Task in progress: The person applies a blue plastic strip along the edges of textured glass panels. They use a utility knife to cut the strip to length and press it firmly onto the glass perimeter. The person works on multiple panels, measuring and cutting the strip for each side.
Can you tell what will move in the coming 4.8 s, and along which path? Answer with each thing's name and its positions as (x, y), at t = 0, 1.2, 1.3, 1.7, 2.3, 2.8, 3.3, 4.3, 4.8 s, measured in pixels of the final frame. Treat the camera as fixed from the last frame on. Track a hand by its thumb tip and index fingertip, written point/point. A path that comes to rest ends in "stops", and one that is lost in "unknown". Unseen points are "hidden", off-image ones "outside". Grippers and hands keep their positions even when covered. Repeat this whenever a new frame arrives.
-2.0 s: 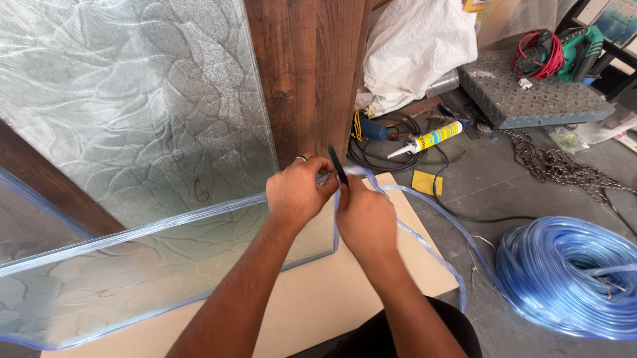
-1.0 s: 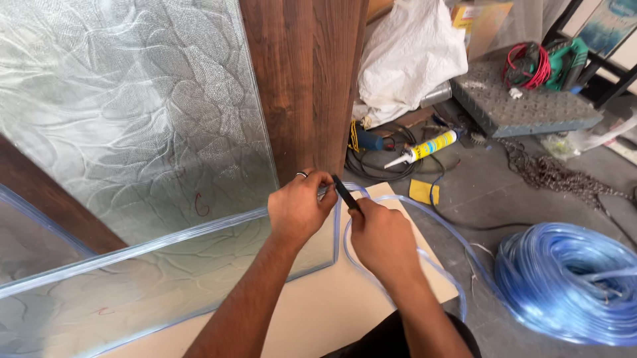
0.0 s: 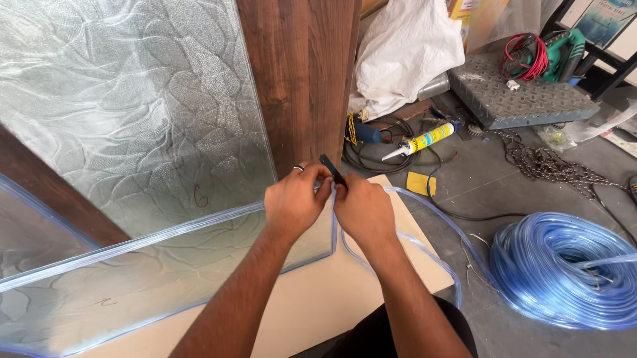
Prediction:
dark utility knife blade: (332, 170) (337, 165) (342, 162) (424, 169) (358, 181) (355, 177) (349, 230) (347, 240) (347, 245)
blue-edged textured glass panel: (169, 274) (177, 274) (177, 275) (179, 271) (178, 267) (173, 275) (174, 276) (198, 270) (25, 127)
blue plastic edging strip: (423, 247) (426, 248) (426, 251) (380, 194) (410, 231) stops
left hand: (328, 181)/(324, 176) (325, 174)/(321, 174) (325, 175)/(323, 175) (329, 196)/(321, 170) (322, 194)/(326, 165) (336, 190)/(325, 180) (335, 194)/(328, 180) (198, 250)/(182, 239) outside
right hand: (343, 187)/(347, 189) (347, 174)/(345, 159) (364, 167)/(366, 158) (417, 162)/(415, 158) (346, 188)/(338, 182) (344, 188)/(337, 179) (355, 229)/(363, 225) (328, 232)/(332, 223) (195, 184)/(197, 139)

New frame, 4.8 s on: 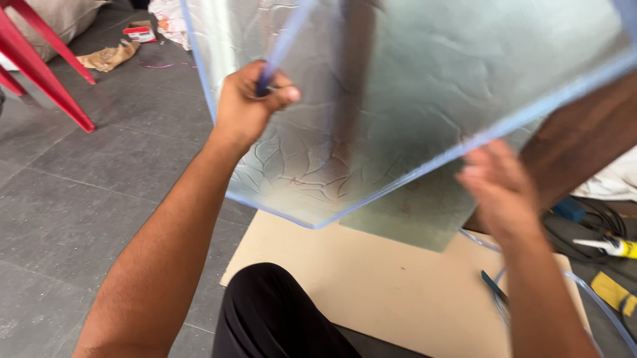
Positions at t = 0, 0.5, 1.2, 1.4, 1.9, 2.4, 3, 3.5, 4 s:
blue-edged textured glass panel: (398, 89) (224, 70) (240, 88) (240, 89) (307, 160) stops
blue plastic edging strip: (582, 286) (582, 286) (582, 286) (582, 286) (582, 286) (582, 286) outside outside outside
left hand: (298, 96)/(287, 92) (193, 102)/(187, 101) (212, 109)/(204, 104) (212, 104)/(199, 102) (208, 116)/(179, 105) (396, 223)/(401, 208) (532, 298)/(541, 281) outside outside
right hand: (477, 168)/(490, 138) (320, 117)/(320, 110) (316, 115)/(324, 103) (315, 110)/(330, 99) (338, 120)/(357, 109) (532, 278)/(540, 274) outside outside outside

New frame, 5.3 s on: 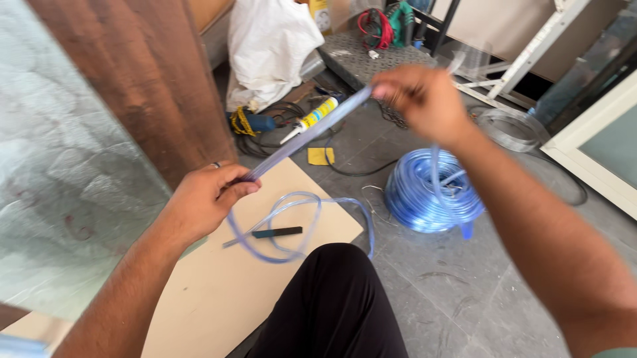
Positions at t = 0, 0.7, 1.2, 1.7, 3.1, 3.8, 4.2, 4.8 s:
blue plastic edging strip: (314, 129) (102, 165) outside (53, 258) (137, 175) outside outside outside
left hand: (253, 189)/(253, 184) (172, 178)/(184, 176) (176, 206)/(187, 210) (120, 223)/(133, 227) (94, 224)/(93, 207) (179, 215)/(191, 208) (101, 231)/(125, 253) (16, 245)/(41, 257)
right hand: (378, 96)/(376, 85) (363, 88)/(352, 77) (216, 155)/(238, 170) (254, 146)/(265, 139) (299, 81)/(306, 82) (226, 70)/(251, 77) (251, 31)/(272, 35) (224, 165)/(226, 147)

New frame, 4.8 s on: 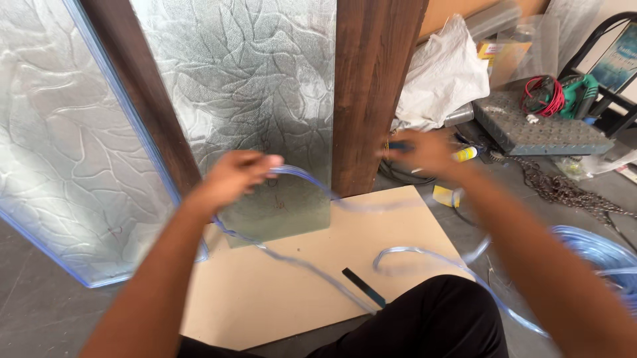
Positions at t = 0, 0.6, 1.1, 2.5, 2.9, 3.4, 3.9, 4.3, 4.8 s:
blue plastic edging strip: (318, 184) (299, 162) (304, 175) (298, 171) (295, 186) (290, 220) (333, 220) (339, 204) (356, 218)
left hand: (272, 160)/(269, 174) (233, 165)/(224, 181) (220, 167)/(213, 185) (177, 180)/(162, 210) (163, 214)/(160, 213) (204, 188)/(214, 183) (241, 177)/(239, 179) (325, 250)/(332, 243) (356, 299)/(351, 282)
right hand: (391, 158)/(391, 146) (365, 143)/(373, 159) (389, 156)/(397, 158) (416, 138)/(423, 151) (425, 143)/(435, 157) (395, 164)/(392, 157) (311, 180)/(308, 176) (352, 164)/(354, 157) (380, 199)/(382, 196)

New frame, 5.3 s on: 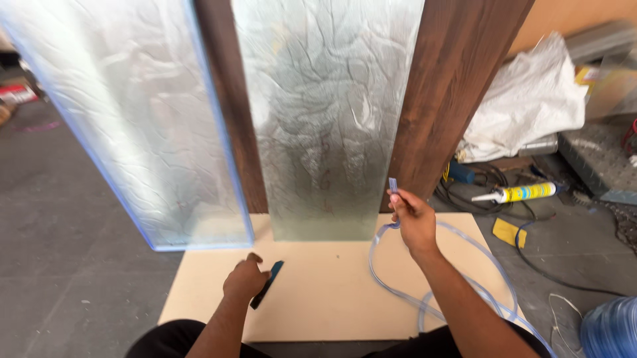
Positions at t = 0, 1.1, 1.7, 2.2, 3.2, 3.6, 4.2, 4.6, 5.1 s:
dark utility knife blade: (267, 284) hidden hidden (192, 293) stops
blue plastic edging strip: (374, 254) (380, 156) (382, 160) (392, 191) (393, 177) (339, 155) (332, 159) stops
bare textured glass panel: (323, 104) (323, 104) (301, 129) (292, 145) (258, 138) (271, 140) (274, 133) (278, 132) (281, 133)
left hand: (270, 274)/(260, 261) (275, 72)/(265, 17) (268, 62)/(265, 30) (245, 54)/(246, 62) (249, 59)/(243, 52) (248, 61)/(221, 22) (246, 63)/(230, 23) stops
right hand: (394, 198)/(390, 193) (350, 25)/(351, 14) (350, 38)/(353, 28) (380, 57)/(384, 41) (344, 16)/(341, 13) (261, 31)/(246, 20) (249, 31)/(235, 19) stops

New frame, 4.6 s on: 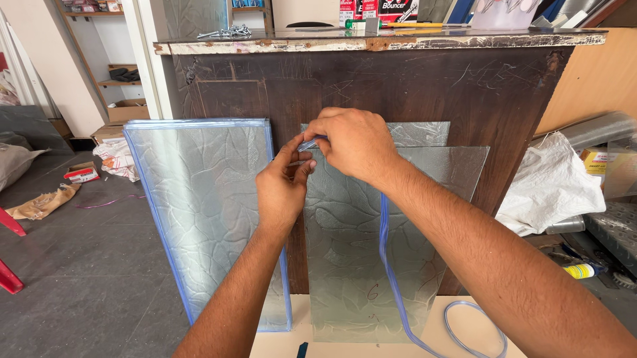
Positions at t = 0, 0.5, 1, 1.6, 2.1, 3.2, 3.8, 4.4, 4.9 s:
left hand: (312, 164)/(302, 137) (309, 162)/(303, 136) (311, 165)/(307, 138) (310, 161)/(301, 131) (311, 161)/(302, 129) (312, 159)/(302, 133) (311, 163)/(306, 137) (311, 162)/(307, 138) (338, 167)/(302, 107)

